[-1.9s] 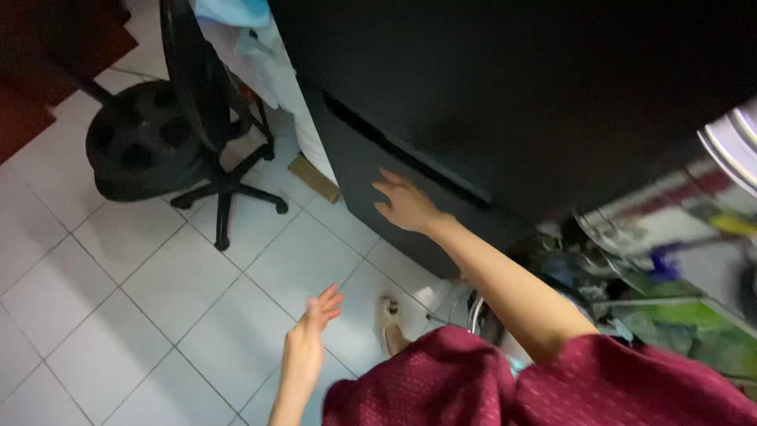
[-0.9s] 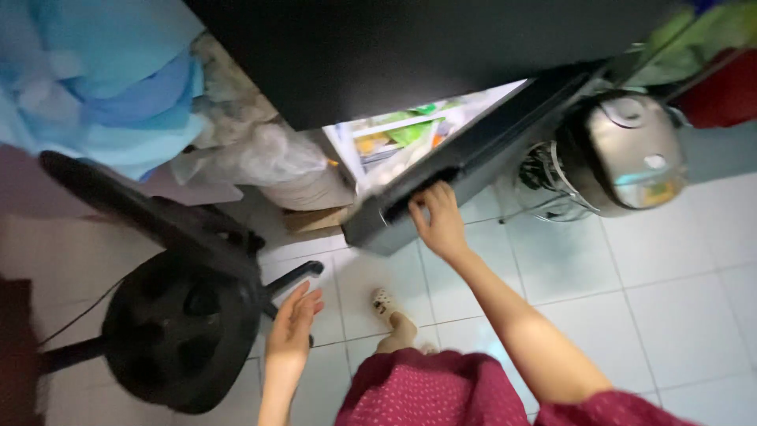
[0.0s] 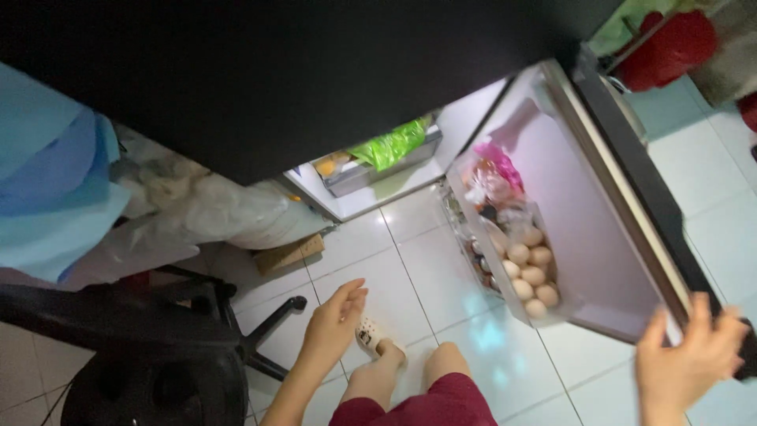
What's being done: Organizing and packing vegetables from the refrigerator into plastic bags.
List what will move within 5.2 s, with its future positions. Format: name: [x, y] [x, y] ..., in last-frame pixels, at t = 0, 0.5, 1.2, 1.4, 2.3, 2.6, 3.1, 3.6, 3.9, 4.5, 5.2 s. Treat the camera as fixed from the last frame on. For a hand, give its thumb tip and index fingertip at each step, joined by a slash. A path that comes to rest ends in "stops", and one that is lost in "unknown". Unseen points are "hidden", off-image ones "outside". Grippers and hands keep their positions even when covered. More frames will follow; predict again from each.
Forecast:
black lower refrigerator door: [597, 201] [485, 218] stops
clear crisper drawer: [384, 166] [384, 166] [403, 194] [401, 193] [385, 223] stops
left hand: [360, 299]/[362, 281] [374, 229]/[373, 223] [365, 234]/[362, 224] [369, 234]/[367, 226] [374, 229]/[371, 222] [370, 232]/[367, 225] [370, 232]/[367, 226] [372, 233]/[369, 227] [365, 231]/[362, 226] [363, 221]/[367, 215] [366, 228]/[369, 232]
right hand: [663, 326]/[696, 314] [404, 217]/[402, 211] [407, 183]/[407, 182] [404, 188]/[403, 182] [395, 212]/[397, 212] [422, 196]/[425, 176] [388, 200]/[395, 192] [374, 206]/[378, 198] [361, 219]/[365, 216] [383, 214]/[380, 212] [406, 176]/[409, 174]

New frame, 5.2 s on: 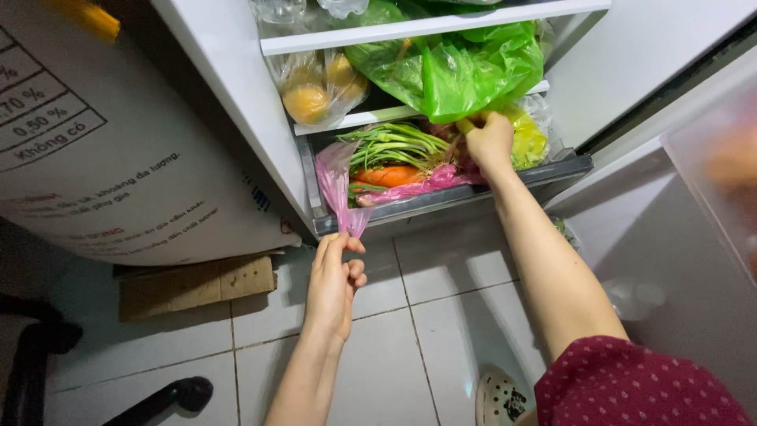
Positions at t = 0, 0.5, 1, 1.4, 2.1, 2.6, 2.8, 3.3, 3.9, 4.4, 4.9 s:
large translucent pink plastic bag: [378, 175] [375, 186] [359, 195] [327, 183] [344, 194] [360, 190] [344, 212] [287, 329] [301, 346] stops
bunch of green onions: [396, 144] [380, 156] [377, 151] [366, 141] [348, 193] [377, 188] [349, 186] [307, 311] [306, 336] [318, 358] [318, 358]
bunch of leafy cilantro: hidden hidden hidden hidden hidden [397, 140] [357, 131] [347, 223] [306, 308] [314, 304] [298, 316]
orange carrot: [390, 176] [385, 182] [381, 187] hidden hidden [410, 171] [389, 175] [372, 281] [333, 326] hidden hidden
left hand: [342, 235]/[350, 246] [348, 210]/[360, 221] [347, 209]/[355, 182] [324, 201]/[326, 156] [283, 199]/[299, 220] [330, 224]/[335, 249] [264, 196]/[283, 208] [74, 267]/[129, 285] [254, 342]/[263, 349] [270, 326]/[274, 331] [265, 324]/[267, 333]
right hand: [460, 119]/[466, 117] [424, 149]/[423, 163] [465, 64]/[466, 83] [460, 86]/[446, 79] [417, 204]/[416, 214] [486, 43]/[480, 65] [446, 66]/[445, 101] [547, 33]/[532, 139] [365, 303]/[368, 309] [315, 336]/[315, 324] [316, 326]/[307, 294]

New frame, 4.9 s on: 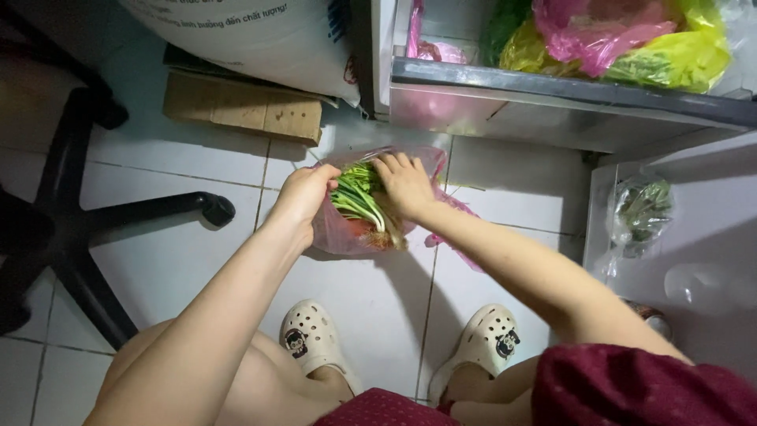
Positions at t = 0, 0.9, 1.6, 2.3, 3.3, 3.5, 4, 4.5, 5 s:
large translucent pink plastic bag: [373, 204] [364, 211] [358, 200] [355, 200] [367, 201] [369, 200] [381, 202] stops
bunch of leafy cilantro: [361, 180] [370, 180] [376, 177] [391, 181] [391, 173] [384, 162] [397, 161] [394, 167] [390, 150]
left hand: [335, 170]/[335, 180] [358, 188]/[346, 153] [349, 213]/[366, 184] [375, 163]/[389, 149] [376, 161]/[378, 154] [360, 126]/[355, 126] [385, 143]/[391, 113] [390, 134]/[386, 146] [351, 112]/[349, 124]
right hand: [376, 196]/[376, 160] [393, 181]/[379, 178] [429, 227]/[410, 213] [437, 216]/[433, 210] [452, 216]/[436, 204] [448, 210]/[438, 201] [419, 165]/[408, 124] [389, 200]/[390, 217] [409, 177]/[396, 164]

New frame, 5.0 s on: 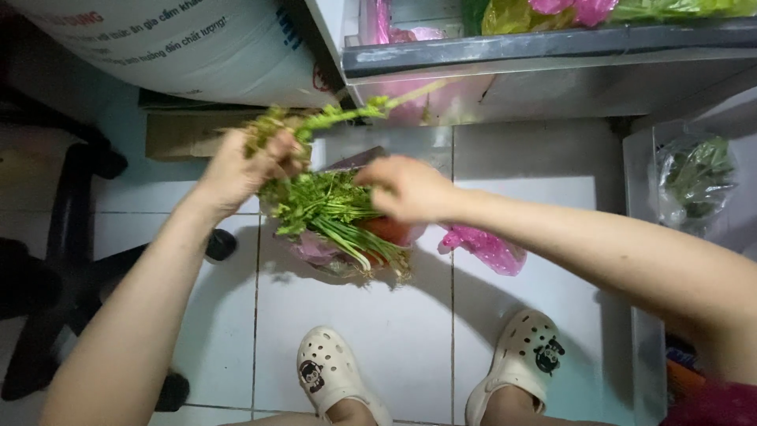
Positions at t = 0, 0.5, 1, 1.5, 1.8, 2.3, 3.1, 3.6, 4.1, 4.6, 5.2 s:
large translucent pink plastic bag: [343, 222] [341, 222] [334, 228] [329, 227] [329, 227] [344, 237] [344, 237] [353, 242] [353, 242] [349, 245] [341, 239]
bunch of leafy cilantro: [296, 178] hidden [162, 311] [218, 313] stops
green cucumber: hidden hidden hidden hidden hidden [353, 193] [343, 174] [304, 190] [284, 234] [290, 234] [290, 236]
green cucumber: hidden hidden hidden hidden hidden [370, 203] [377, 206] [337, 197] [313, 238] stops
orange carrot: [386, 228] [386, 228] [386, 228] [386, 228] [386, 228] [386, 228] [386, 228] [386, 228] [386, 228] [349, 237] [333, 221]
left hand: [285, 142]/[295, 152] outside/[75, 234] [117, 265]/[156, 282] [229, 261]/[179, 256] [344, 221]/[353, 196] [350, 208]/[327, 187] [356, 199]/[366, 152] [277, 134]/[330, 132] [282, 199]/[303, 172] [304, 213]/[319, 199] [307, 212]/[317, 193]
right hand: [371, 191]/[358, 181] [379, 246]/[347, 214] [380, 247]/[347, 213] [381, 244]/[360, 205] [381, 239]/[359, 214] [393, 215]/[392, 191] [392, 213]/[375, 189] [340, 146]/[351, 141] [376, 200]/[376, 189] [382, 263]/[383, 226] [367, 235]/[370, 225]

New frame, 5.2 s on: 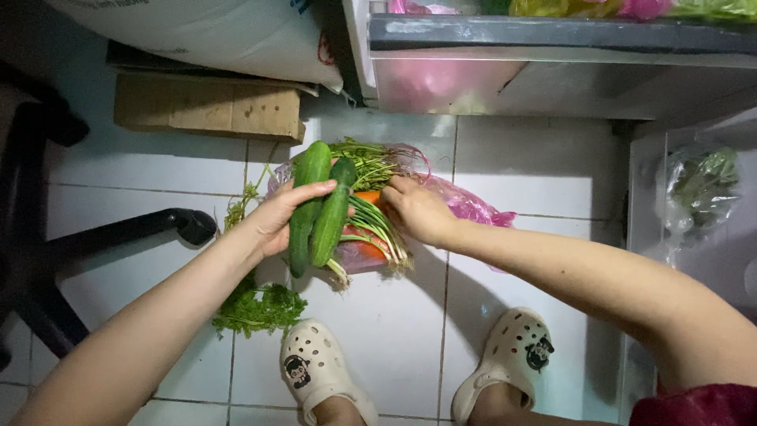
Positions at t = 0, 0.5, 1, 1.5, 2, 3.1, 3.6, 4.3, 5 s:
large translucent pink plastic bag: [364, 215] [348, 207] [348, 207] [348, 207] [341, 215] [350, 216] stops
bunch of green onions: [367, 225] [350, 210] [329, 198] [328, 172] [358, 186] stops
green cucumber: [307, 207] [281, 201] [251, 208] [319, 252] [317, 295] [312, 290] [310, 287] [317, 227] hidden
green cucumber: [331, 215] [306, 210] [281, 213] [311, 277] [297, 316] [292, 315] [292, 311] [339, 233] [304, 251]
green cucumber: hidden hidden hidden hidden [339, 254] [331, 250] [365, 228] [355, 247] [271, 245]
orange carrot: [368, 199] [403, 190] stops
left hand: [330, 184]/[338, 162] [305, 180]/[312, 152] [266, 181]/[299, 183] [343, 266]/[348, 219] [322, 328]/[348, 289] [321, 323]/[335, 303] [321, 318]/[334, 297] [321, 190]/[351, 196] [278, 219]/[321, 222]
right hand: [383, 211]/[387, 201] [370, 227]/[377, 189] [351, 226]/[348, 173] [357, 191]/[345, 158] [363, 277]/[353, 268] [347, 263]/[353, 258] [371, 211]/[361, 164] [377, 186]/[373, 166] [379, 195]/[397, 170]

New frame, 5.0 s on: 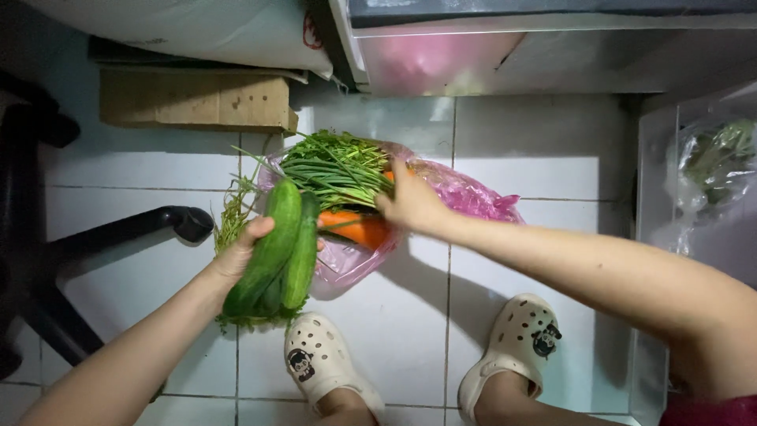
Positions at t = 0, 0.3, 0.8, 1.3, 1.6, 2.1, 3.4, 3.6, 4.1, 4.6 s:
large translucent pink plastic bag: [345, 225] [349, 224] [352, 221] [347, 223] [350, 221] [346, 213] [350, 211] [349, 211] [350, 199] [347, 200]
bunch of green onions: [341, 181] [341, 181] [341, 181] [341, 181] [341, 181] [341, 181] [350, 244] [351, 248] [344, 245] [347, 207]
green cucumber: [300, 251] [297, 244] [273, 235] [271, 267] [277, 281] [278, 302] stops
green cucumber: [267, 246] [259, 239] [238, 227] hidden hidden hidden hidden hidden hidden hidden
orange carrot: [390, 176] [390, 176] [390, 176] [390, 176] [390, 176] [390, 176] [373, 194] [374, 201] [396, 206] [375, 120]
orange carrot: [352, 227] [352, 227] [352, 227] [352, 227] [351, 239] [359, 237] [355, 269] stops
left hand: [273, 220]/[318, 222] [261, 205]/[314, 215] [241, 205]/[276, 177] [286, 248]/[238, 229] [292, 266]/[244, 215] [297, 212]/[268, 178] [323, 260]/[349, 240] [326, 256]/[353, 233] [315, 244]/[328, 226] [325, 215]/[330, 192]
right hand: [377, 192]/[394, 166] [372, 248]/[360, 232] [371, 268]/[368, 261] [378, 267]/[372, 257] [393, 242]/[388, 227] [390, 254]/[387, 213] [406, 190]/[394, 167] [404, 217]/[394, 177] [439, 214]/[409, 177] [411, 175]/[396, 128]

